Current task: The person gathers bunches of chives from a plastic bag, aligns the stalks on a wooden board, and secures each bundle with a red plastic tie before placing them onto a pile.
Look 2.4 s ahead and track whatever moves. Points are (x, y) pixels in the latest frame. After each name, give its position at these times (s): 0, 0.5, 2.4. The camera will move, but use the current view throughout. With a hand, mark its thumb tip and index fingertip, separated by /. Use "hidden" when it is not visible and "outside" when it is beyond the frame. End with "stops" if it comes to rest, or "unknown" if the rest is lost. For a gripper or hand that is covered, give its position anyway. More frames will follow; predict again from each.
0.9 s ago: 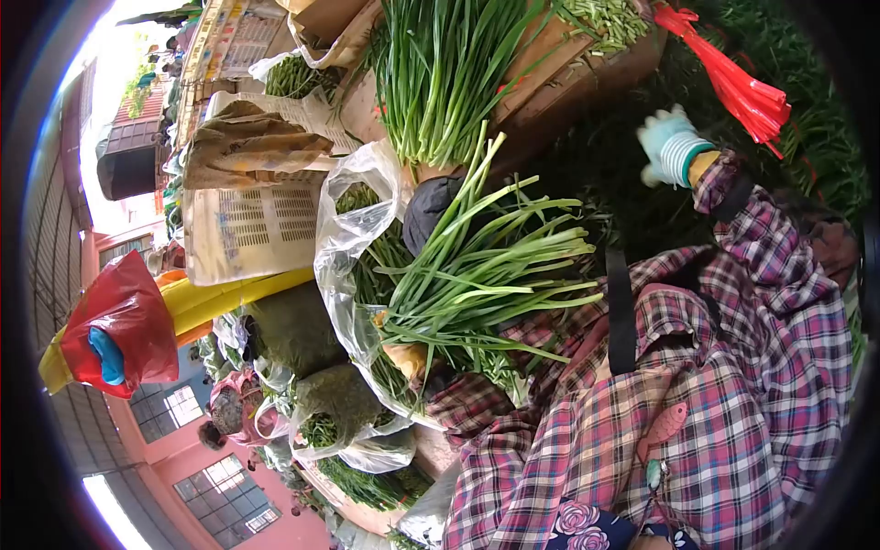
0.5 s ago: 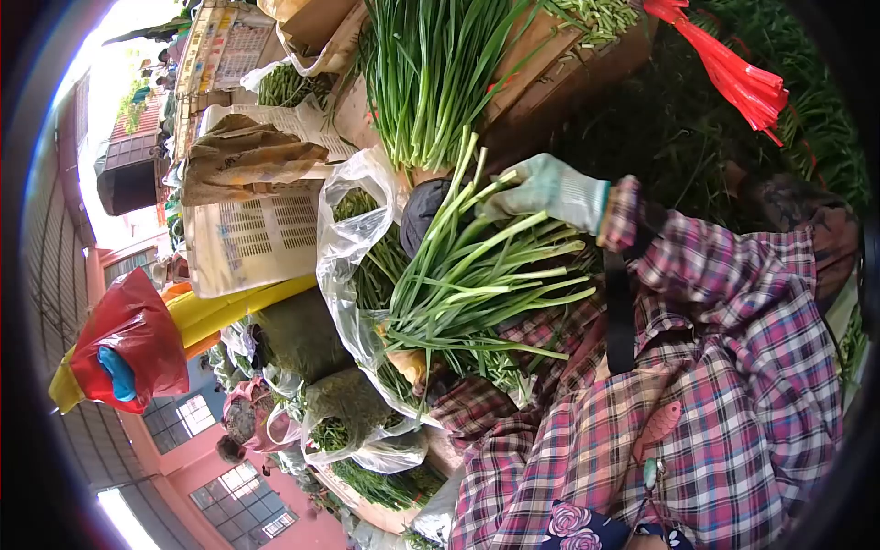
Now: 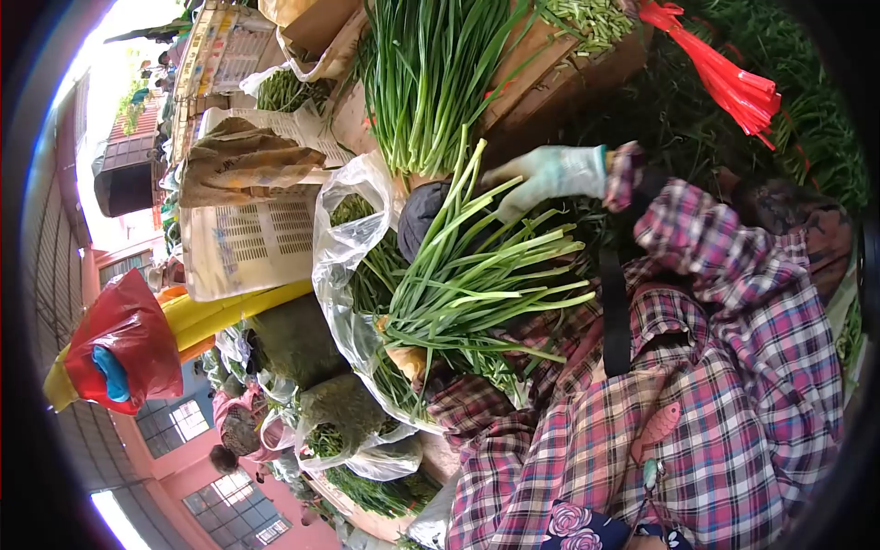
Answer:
loose bunch of green chives: (461, 275) hidden (452, 258)
right hand: (524, 202)/(510, 182) (620, 174)/(618, 148) (524, 134)/(521, 139)

